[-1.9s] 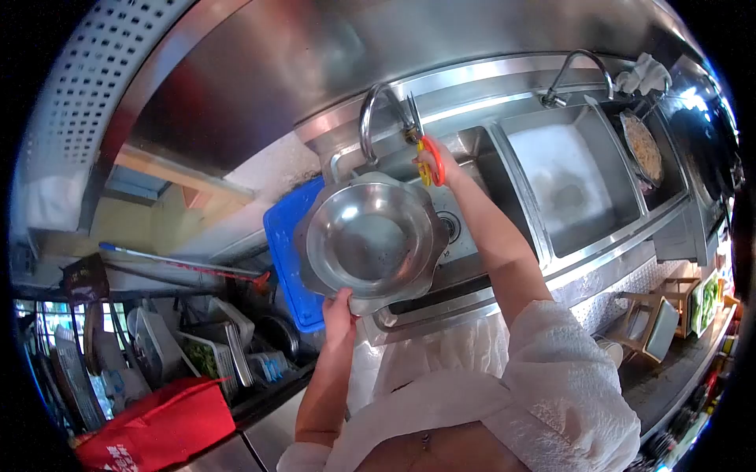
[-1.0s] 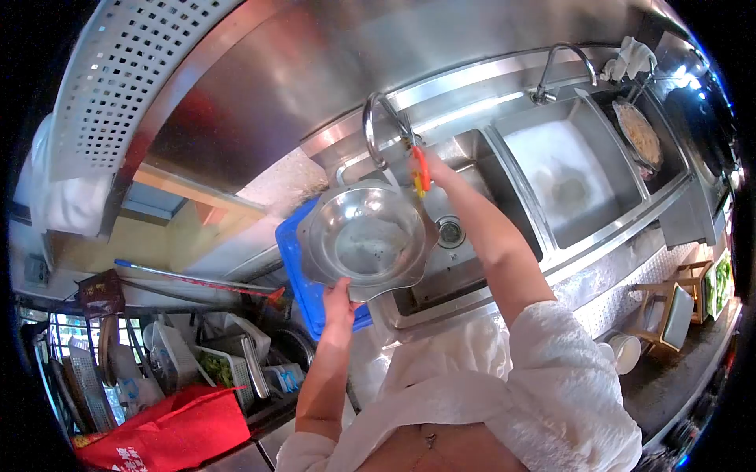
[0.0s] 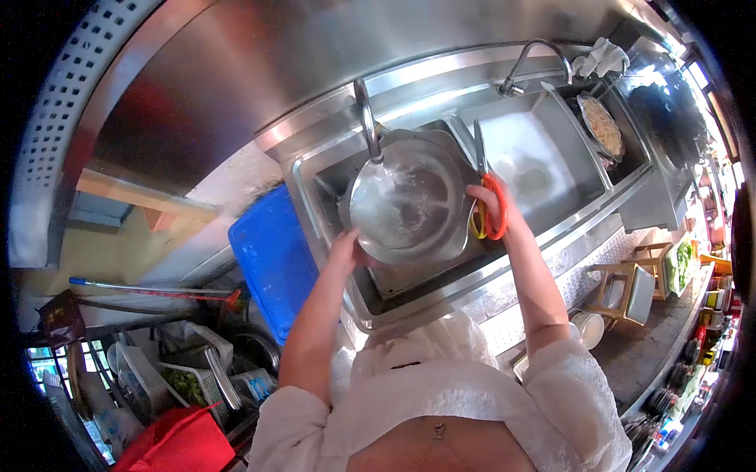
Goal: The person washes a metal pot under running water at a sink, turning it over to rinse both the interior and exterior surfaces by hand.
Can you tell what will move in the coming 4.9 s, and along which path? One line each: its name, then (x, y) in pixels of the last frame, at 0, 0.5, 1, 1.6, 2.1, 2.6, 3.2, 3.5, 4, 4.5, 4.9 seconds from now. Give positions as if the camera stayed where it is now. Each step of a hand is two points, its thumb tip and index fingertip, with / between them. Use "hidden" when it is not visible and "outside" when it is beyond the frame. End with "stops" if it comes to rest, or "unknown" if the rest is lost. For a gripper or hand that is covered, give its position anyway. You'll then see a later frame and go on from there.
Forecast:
steel pot with scalloped rim: (409, 203) (376, 249) (295, 239) (310, 256) (306, 260) (311, 256) (321, 258) (368, 240) (338, 236) (263, 363) (289, 423)
red and yellow scissors: (486, 195) (457, 247) (401, 218) (410, 222) (381, 193) (414, 226) (431, 309) (469, 390) (555, 460) (590, 446) (590, 444)
left hand: (357, 227)/(364, 228) (322, 259)/(322, 259) (260, 276)/(262, 273) (274, 288)/(276, 290) (273, 298)/(274, 296) (272, 293)/(275, 292) (277, 277)/(272, 291) (315, 252)/(321, 248) (294, 256)/(279, 251) (222, 418)/(223, 405) (257, 461)/(264, 459)
right hand: (471, 189)/(473, 185) (443, 241)/(443, 246) (395, 227)/(388, 203) (406, 230)/(400, 206) (371, 198)/(365, 181) (404, 228)/(399, 212) (421, 281)/(424, 275) (457, 366)/(460, 354) (551, 452)/(554, 454) (592, 441)/(590, 441) (599, 437)/(598, 437)

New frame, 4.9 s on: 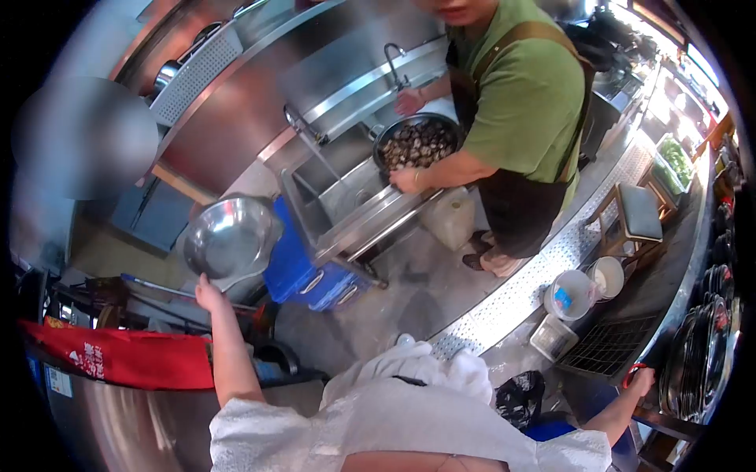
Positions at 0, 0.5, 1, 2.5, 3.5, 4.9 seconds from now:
steel pot with scalloped rim: (230, 240) (257, 239) (274, 219) (320, 147) (295, 174) (318, 156)
left hand: (202, 271)/(208, 276) (229, 253)/(229, 255) (242, 248)/(247, 247) (307, 174)/(310, 174) (260, 172)/(260, 169) (299, 183)/(302, 183)
right hand: (647, 366)/(646, 368) (647, 362)/(647, 362) (563, 310)/(565, 303) (332, 125)/(339, 117) (334, 168)/(343, 166) (337, 135)/(343, 126)

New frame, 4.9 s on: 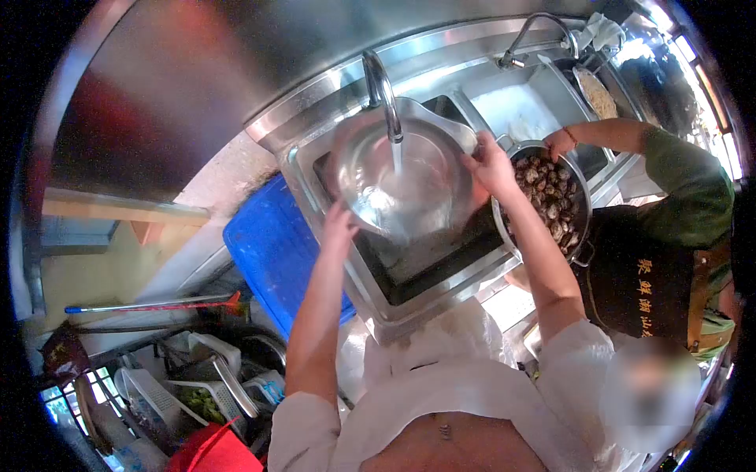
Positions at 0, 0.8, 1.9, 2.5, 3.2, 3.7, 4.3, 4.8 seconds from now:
steel pot with scalloped rim: (402, 175) (378, 209) (323, 194) (232, 329) (329, 301) (470, 377) (557, 423) (594, 393)
left hand: (349, 209)/(346, 200) (330, 237)/(326, 233) (310, 258)/(302, 257) (218, 366)/(218, 368) (252, 339)/(254, 322) (447, 387)/(447, 389) (458, 405)/(453, 406) (527, 385)/(522, 387)
right hand: (463, 158)/(473, 142) (435, 199)/(442, 186) (452, 277)/(452, 264) (454, 325)/(453, 316) (421, 383)/(418, 359) (484, 449)/(480, 442) outside (588, 458)/(601, 455)

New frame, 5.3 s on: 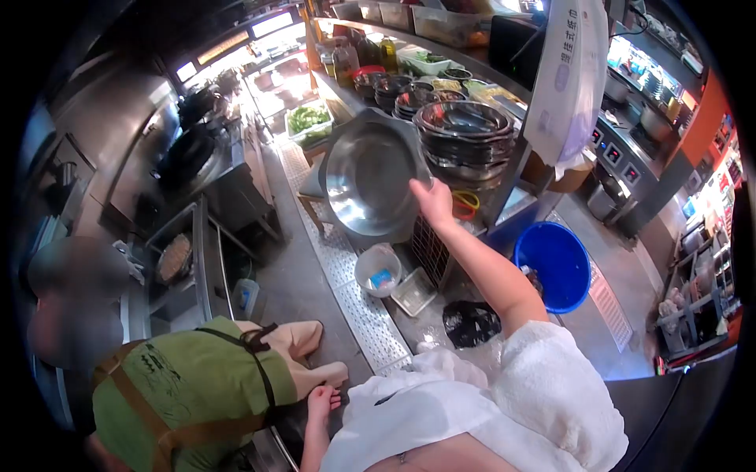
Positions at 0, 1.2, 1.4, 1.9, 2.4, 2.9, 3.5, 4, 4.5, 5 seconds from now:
steel pot with scalloped rim: (374, 175) (460, 119) stops
left hand: (331, 387)/(333, 391) (360, 376)/(364, 379) (362, 391)/(366, 394) outside outside outside outside outside (349, 466)/(345, 462) outside
right hand: (415, 186)/(419, 182) (459, 139)/(464, 134) (403, 218)/(397, 211) (376, 335)/(365, 329) (367, 449)/(359, 442) (451, 391)/(456, 394) (419, 408)/(415, 403) (480, 395)/(480, 393) (494, 410)/(494, 412) (480, 420)/(483, 421)

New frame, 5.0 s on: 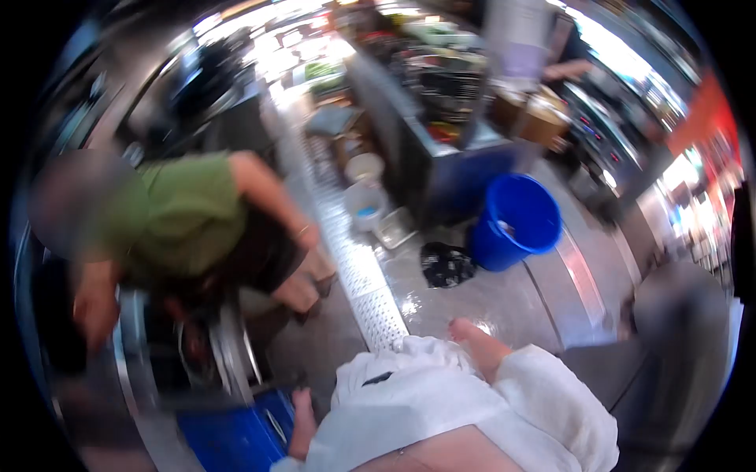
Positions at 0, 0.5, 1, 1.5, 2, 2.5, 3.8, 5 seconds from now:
steel pot with scalloped rim: (446, 63) hidden hidden hidden hidden hidden (446, 69) (312, 29)
left hand: (307, 383)/(306, 381) (326, 422)/(317, 426) (302, 452)/(294, 455) (258, 465)/(251, 466) outside outside (301, 372)/(300, 373) (328, 326)/(326, 327)
right hand: (447, 331)/(450, 334) (421, 310)/(421, 311) (389, 315)/(390, 318) (310, 359)/(310, 357) (325, 353)/(327, 351) (286, 370)/(286, 366) (420, 81)/(430, 79) (348, 6)/(342, 1)

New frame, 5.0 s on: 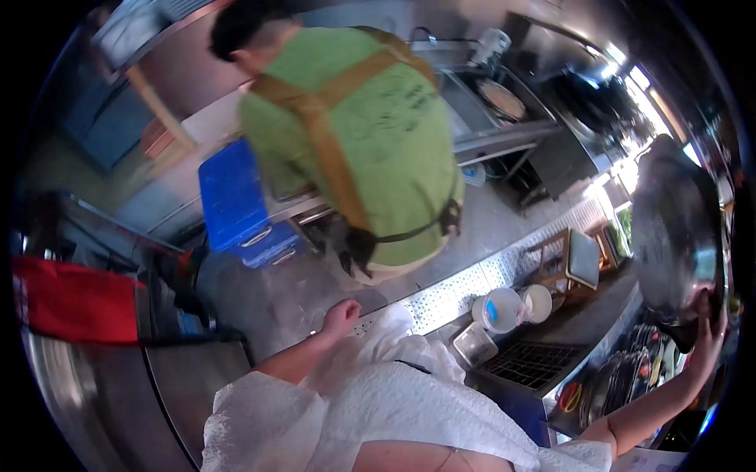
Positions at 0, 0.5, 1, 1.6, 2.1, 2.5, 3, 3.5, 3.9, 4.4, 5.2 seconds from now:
steel pot with scalloped rim: (677, 236) (174, 247) (208, 200) (247, 153) (249, 148) (250, 150) (251, 144) (259, 151) (259, 152) (260, 150) (239, 135)
left hand: (356, 310)/(355, 308) (179, 288)/(190, 288) (188, 231)/(190, 227) (219, 169)/(219, 166) (220, 157)/(221, 157) (221, 157)/(223, 156) (221, 154)/(224, 151) (224, 152)/(226, 150) (225, 155)/(229, 152) (227, 157)/(234, 159) (213, 152)/(215, 146)
right hand: (705, 303)/(710, 290) (201, 266)/(202, 256) (217, 235)/(213, 230) (255, 188)/(253, 174) (266, 167)/(288, 155) (271, 168)/(292, 160) (275, 158)/(288, 147) (293, 153)/(298, 151) (289, 160)/(294, 160) (283, 172)/(290, 166) (263, 190)/(269, 187)

